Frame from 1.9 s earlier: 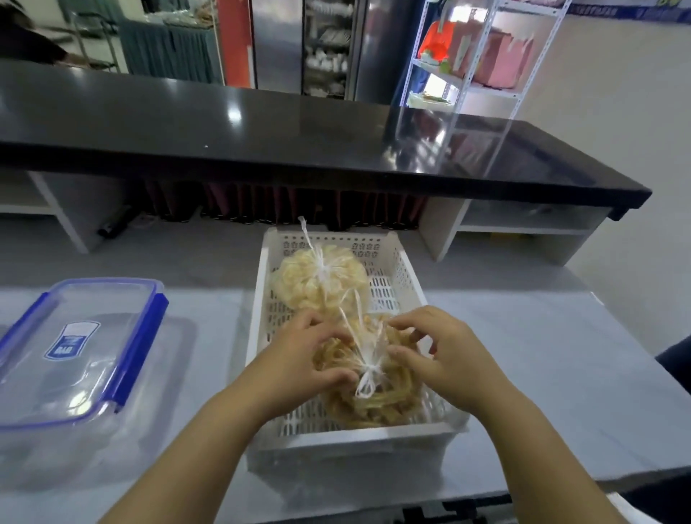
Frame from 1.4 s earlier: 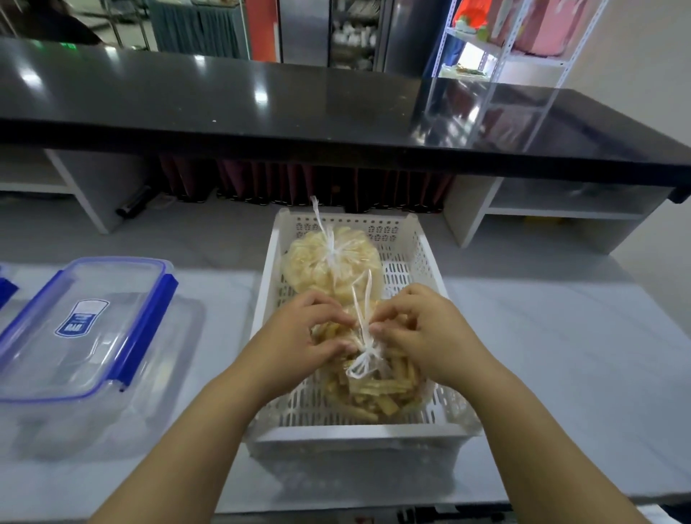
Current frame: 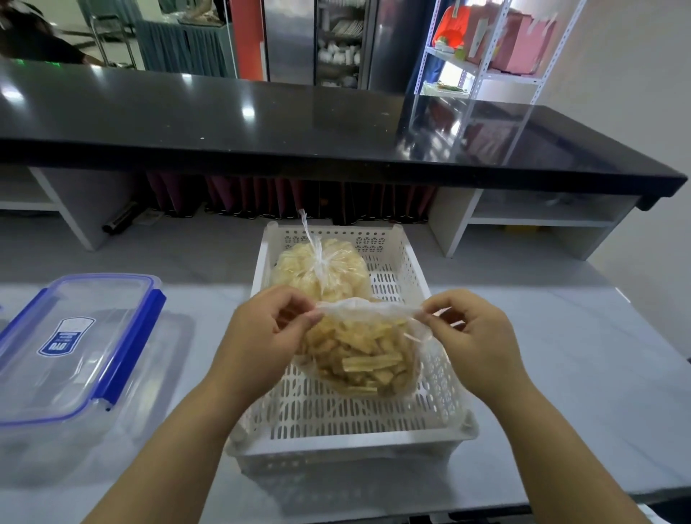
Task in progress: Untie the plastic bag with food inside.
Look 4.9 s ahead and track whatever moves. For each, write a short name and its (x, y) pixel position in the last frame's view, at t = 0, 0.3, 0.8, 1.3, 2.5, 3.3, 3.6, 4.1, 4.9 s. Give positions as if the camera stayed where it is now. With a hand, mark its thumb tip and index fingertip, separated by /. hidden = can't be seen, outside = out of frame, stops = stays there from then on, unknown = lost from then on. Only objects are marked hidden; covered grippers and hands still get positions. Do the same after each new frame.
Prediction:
clear plastic bag of yellow food sticks: (362, 350) (368, 366) (365, 336) (369, 356) (359, 348) (361, 362) stops
left hand: (319, 312)/(320, 317) (363, 342)/(364, 336) (314, 270)/(317, 281) (359, 303)/(349, 310) (297, 295)/(314, 303) (285, 317)/(280, 313) (279, 280)/(278, 283) (313, 262)/(309, 246) (319, 258)/(316, 254)
right hand: (417, 315)/(419, 317) (380, 339)/(366, 332) (449, 251)/(429, 267) (413, 252)/(414, 304) (438, 313)/(423, 308) (433, 316)/(430, 315) (387, 260)/(387, 252) (314, 244)/(315, 246) (378, 186)/(359, 197)

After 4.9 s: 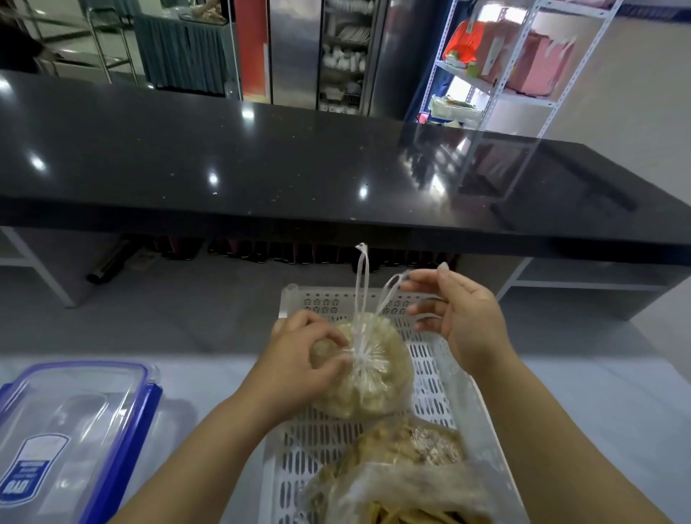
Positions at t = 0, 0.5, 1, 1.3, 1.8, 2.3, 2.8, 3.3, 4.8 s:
clear plastic bag of pale food chunks: (363, 367) (356, 366) (365, 365) (362, 361) (363, 360) (364, 373) (359, 372) (360, 370) (380, 372)
left hand: (356, 353)/(351, 346) (349, 341)/(349, 343) (373, 345)/(355, 330) (347, 312)/(338, 323) (310, 298)/(306, 312) (349, 316)/(338, 282) (331, 286)/(317, 305) (319, 306)/(330, 325) (279, 333)/(289, 339)
right hand: (432, 267)/(408, 279) (365, 347)/(368, 348) (373, 340)/(374, 316) (388, 315)/(402, 325) (424, 300)/(416, 309) (416, 265)/(418, 304) (394, 318)/(414, 334) (432, 323)/(417, 320) (467, 316)/(467, 326)

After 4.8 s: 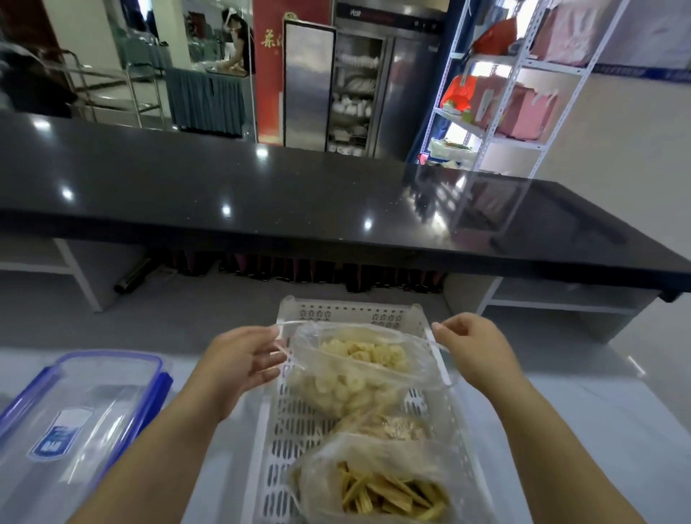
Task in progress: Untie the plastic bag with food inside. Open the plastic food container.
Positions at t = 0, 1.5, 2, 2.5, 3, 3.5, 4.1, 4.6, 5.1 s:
clear plastic bag of pale food chunks: (358, 367) (169, 385) stops
clear container lid with blue rim: (62, 434) (88, 435) (99, 435) (74, 433) (118, 352) (147, 303) (136, 344) stops
left hand: (275, 330)/(283, 336) (8, 399)/(26, 407) outside/(29, 376) outside/(12, 391) (32, 336)/(54, 326) (62, 373)/(63, 370) (10, 391)/(22, 378) outside outside
right hand: (435, 322)/(436, 331) (138, 415)/(136, 428) (165, 431)/(173, 422) (106, 431)/(113, 429) (149, 363)/(145, 343) (158, 317)/(152, 302) (131, 348)/(148, 337) outside outside

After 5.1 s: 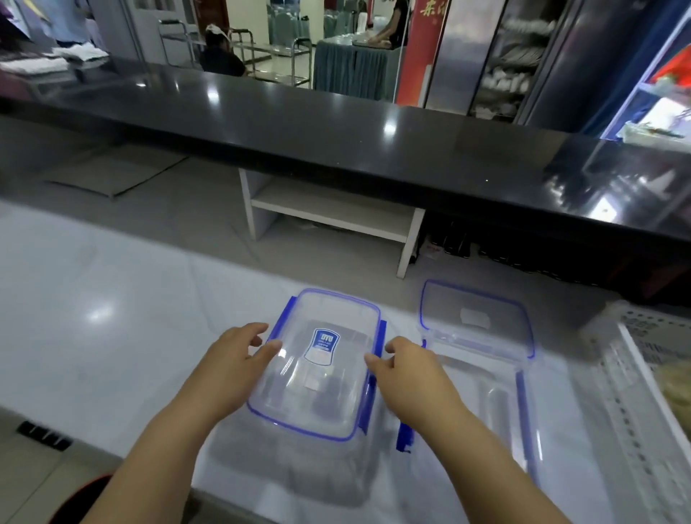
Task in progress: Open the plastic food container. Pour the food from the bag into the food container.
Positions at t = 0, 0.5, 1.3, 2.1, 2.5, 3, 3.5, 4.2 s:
clear container lid with blue rim: (320, 357) (303, 348) (312, 358) (380, 299) (357, 243) (327, 290) stops
left hand: (276, 335)/(269, 322) (258, 317)/(258, 331) (252, 332)/(270, 318) (286, 297)/(284, 277) (263, 309)/(263, 309) (250, 308)/(236, 318) (318, 290)/(308, 291) outside/(662, 435)
right hand: (369, 348)/(380, 352) (357, 345)/(349, 338) (345, 349)/(348, 355) (408, 278)/(401, 270) (355, 248)/(357, 240) (324, 292)/(327, 289) (402, 326)/(417, 308) outside

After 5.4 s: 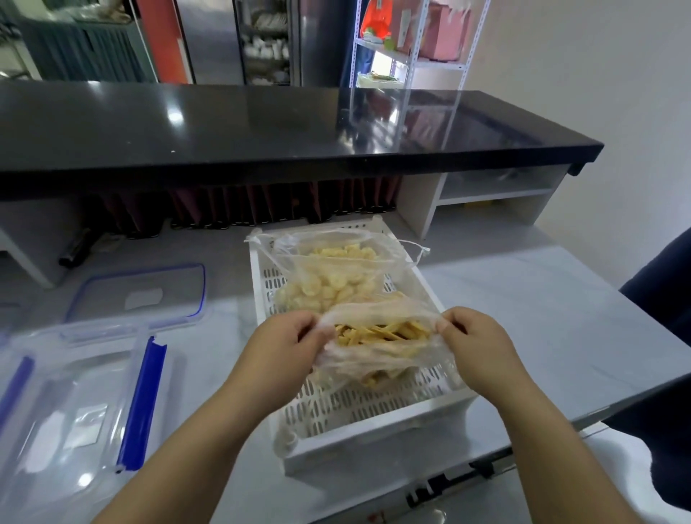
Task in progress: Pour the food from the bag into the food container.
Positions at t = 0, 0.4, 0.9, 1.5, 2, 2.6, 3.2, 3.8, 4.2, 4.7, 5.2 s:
clear plastic bag of yellow food sticks: (378, 344) (366, 288) (140, 356) (78, 418) (69, 419) (69, 410) (78, 391) (76, 378) (76, 384) (86, 385) (82, 349)
left hand: (331, 320)/(325, 350) (287, 255)/(305, 275) outside/(4, 325) outside outside/(4, 370) outside/(13, 363) outside/(1, 367) outside outside (4, 382)/(2, 333) outside
right hand: (441, 318)/(439, 338) (438, 241)/(423, 261) (171, 280)/(155, 314) (102, 323)/(82, 345) (22, 336)/(58, 355) outside/(47, 363) (29, 349)/(64, 334) (42, 333)/(54, 346) (58, 344)/(43, 332) (58, 420)/(57, 339) (64, 320)/(45, 300)

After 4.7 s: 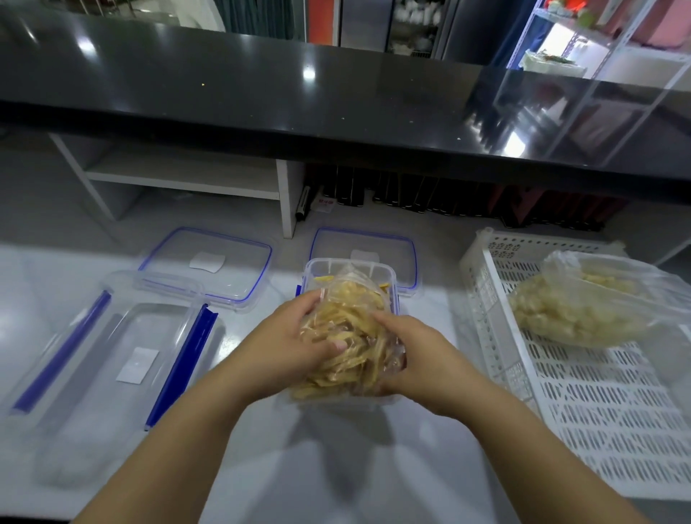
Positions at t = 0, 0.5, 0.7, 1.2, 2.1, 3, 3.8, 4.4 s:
clear plastic bag of yellow food sticks: (348, 340) (350, 309) (351, 331) (349, 339) (349, 331) (353, 331) (347, 343) (350, 311)
left hand: (351, 335)/(346, 291) (335, 294)/(324, 273) (337, 308)/(334, 298) (331, 308)/(336, 296) (315, 285)/(327, 283) (319, 286)/(332, 299) (330, 348)/(337, 331) (330, 268)/(328, 262)
right hand: (365, 375)/(358, 301) (377, 289)/(378, 270) (370, 310)/(365, 291) (361, 348)/(359, 301) (383, 297)/(390, 310) (410, 305)/(400, 281) (363, 337)/(361, 335) (381, 266)/(384, 266)

